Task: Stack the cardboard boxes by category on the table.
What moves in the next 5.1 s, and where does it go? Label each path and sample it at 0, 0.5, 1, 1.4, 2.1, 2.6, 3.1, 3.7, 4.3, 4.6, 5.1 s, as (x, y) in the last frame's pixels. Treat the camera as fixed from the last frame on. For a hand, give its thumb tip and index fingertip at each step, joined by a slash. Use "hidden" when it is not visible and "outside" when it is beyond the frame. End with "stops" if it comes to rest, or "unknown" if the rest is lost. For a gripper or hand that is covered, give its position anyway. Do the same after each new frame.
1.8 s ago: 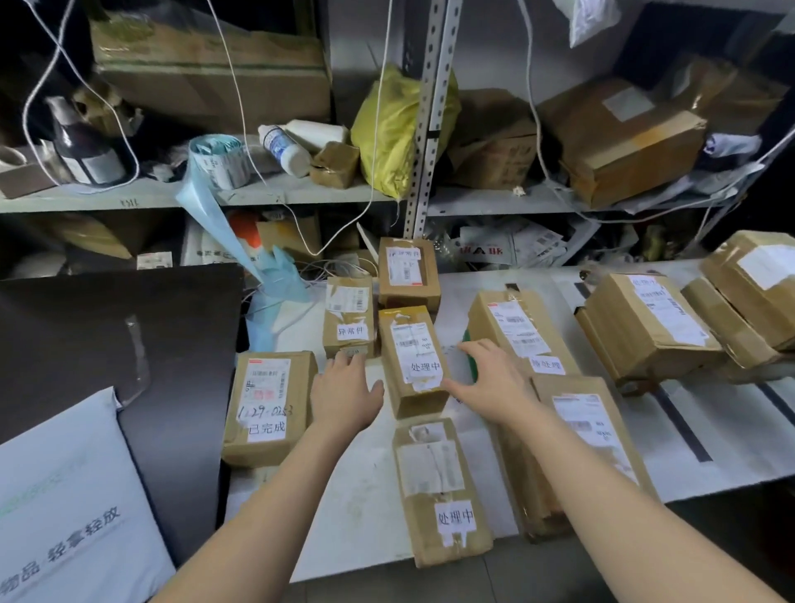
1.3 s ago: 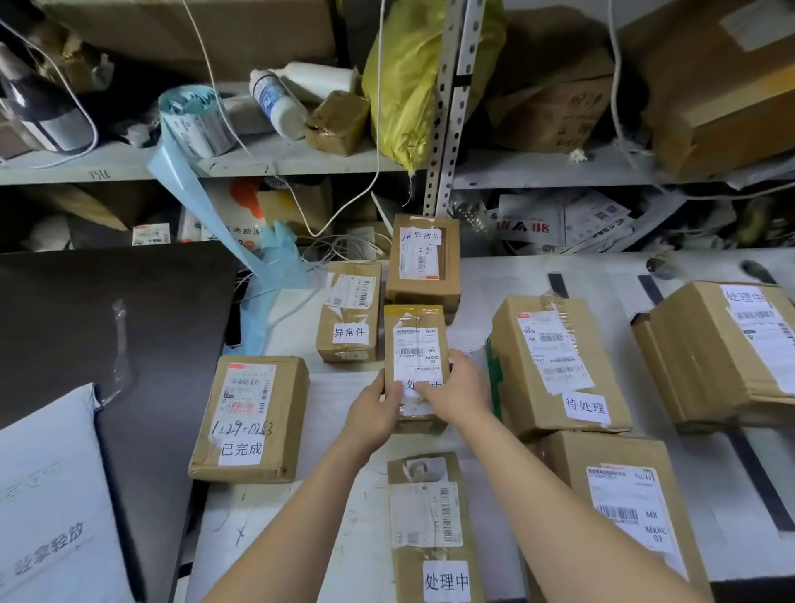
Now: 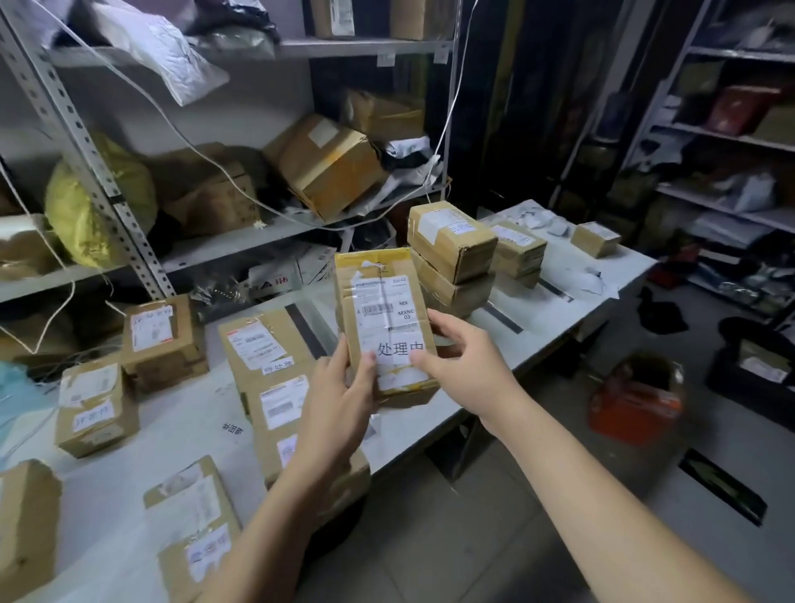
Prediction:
small cardboard box with yellow tape, labeled 处理中: (385, 323) (445, 362) (418, 375) (420, 398) stops
long cardboard box with torn white label, labeled 处理中: (193, 528) (193, 528) (193, 528) (193, 528) (193, 528) (193, 528) (163, 524) (251, 325) (424, 352) (421, 364) (418, 359)
left hand: (377, 346)/(376, 322) (447, 381)/(444, 367) (421, 390)/(410, 380) (426, 398)/(403, 394) (160, 509)/(124, 499) (119, 598)/(94, 587) (153, 581)/(152, 550) (240, 371)/(237, 344) (438, 373)/(422, 358) (434, 386)/(418, 374) (330, 352)/(302, 320)
right hand: (418, 353)/(423, 309) (474, 376)/(467, 349) (442, 388)/(435, 367) (444, 379)/(439, 352) (303, 401)/(287, 351) (184, 549)/(187, 499) (175, 559)/(184, 523) (260, 362)/(264, 327) (443, 364)/(439, 349) (439, 378)/(437, 364) (371, 322)/(368, 291)

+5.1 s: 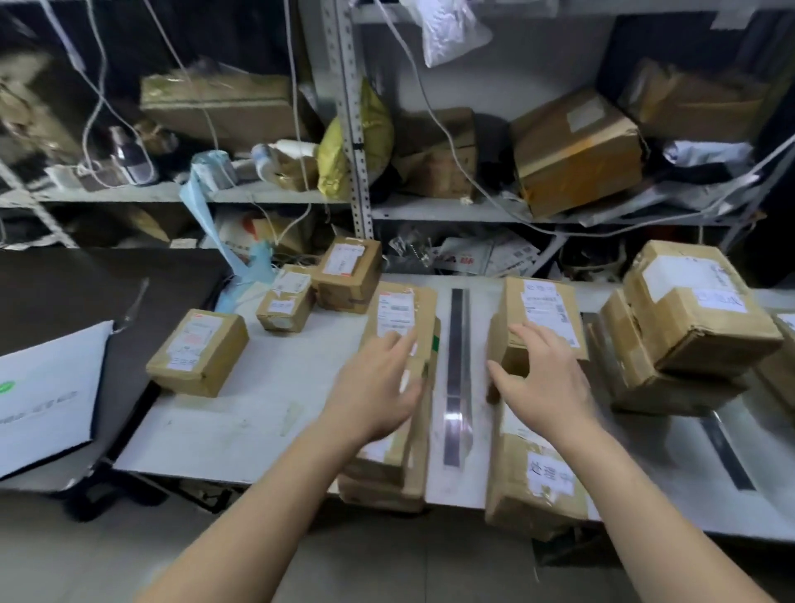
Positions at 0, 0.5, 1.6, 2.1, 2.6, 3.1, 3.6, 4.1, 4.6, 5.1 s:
brown cardboard box labeled 异常件: (347, 271) (347, 271) (332, 252) (325, 205) (646, 306) outside outside outside outside outside
left hand: (423, 372)/(417, 323) (280, 277)/(275, 269) (305, 257)/(308, 247) (288, 213)/(302, 205) (590, 328)/(603, 290) outside outside outside outside (554, 328)/(513, 293)
right hand: (491, 363)/(511, 325) (342, 275)/(359, 252) (329, 262)/(342, 270) (326, 225)/(352, 240) (650, 353)/(670, 356) outside outside outside outside (663, 300)/(655, 251)

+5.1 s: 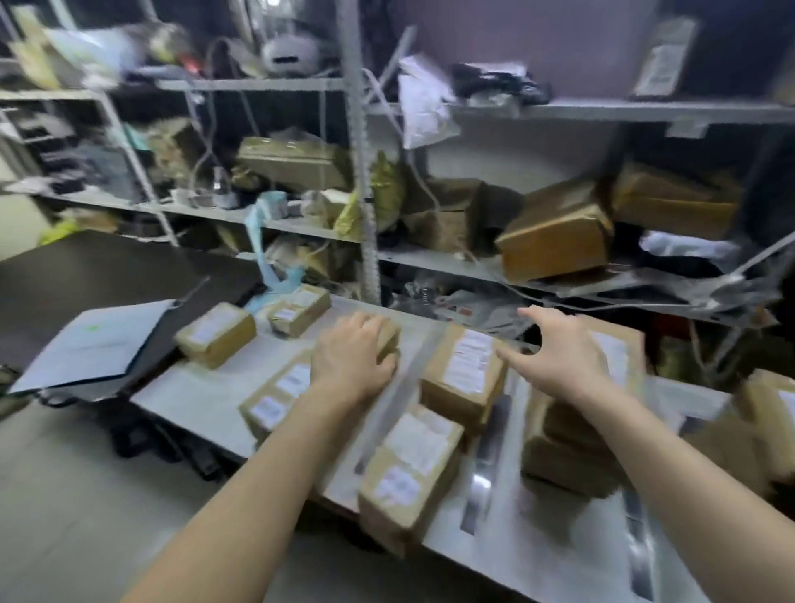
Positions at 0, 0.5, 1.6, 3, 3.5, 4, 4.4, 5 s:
small narrow cardboard box labeled 异常件: (298, 310) (298, 310) (306, 315) (413, 293) (581, 321) outside outside outside
left hand: (386, 347)/(374, 317) (203, 335)/(199, 316) (279, 319)/(280, 317) (360, 324)/(369, 300) (544, 353)/(552, 320) outside outside (724, 397)/(695, 355)
right hand: (483, 346)/(505, 309) (270, 322)/(295, 297) (288, 317)/(297, 319) (367, 327)/(389, 324) (562, 360)/(579, 350) outside outside outside

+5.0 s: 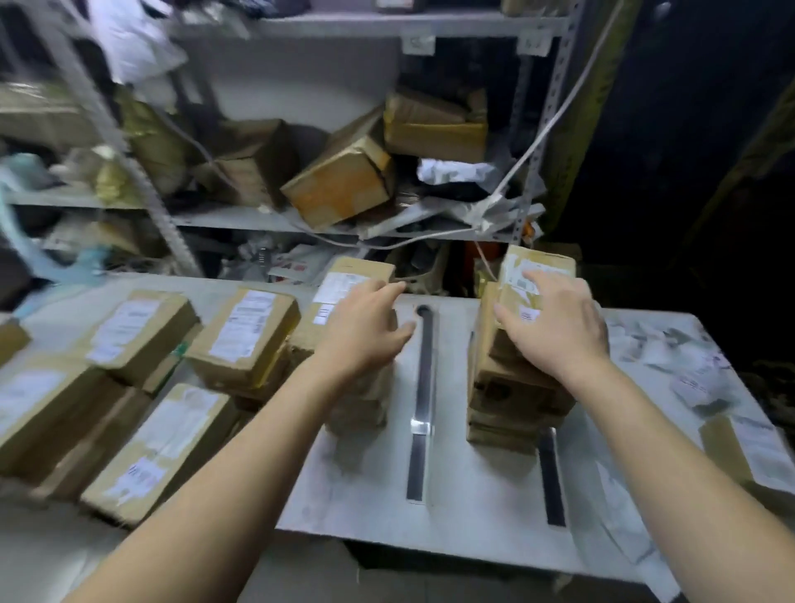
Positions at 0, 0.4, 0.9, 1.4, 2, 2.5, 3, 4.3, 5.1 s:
cardboard box with handwritten numbers, labeled 已完成: (9, 338) (9, 338) (9, 338) (9, 338) outside outside outside (346, 467) (348, 480)
left hand: (406, 321)/(395, 284) (138, 397)/(119, 349) outside outside outside outside outside (251, 506)/(258, 474) (296, 516)/(294, 488)
right hand: (488, 303)/(515, 270) (245, 345)/(267, 298) outside outside outside outside outside (303, 518)/(348, 483) (334, 512)/(369, 489)

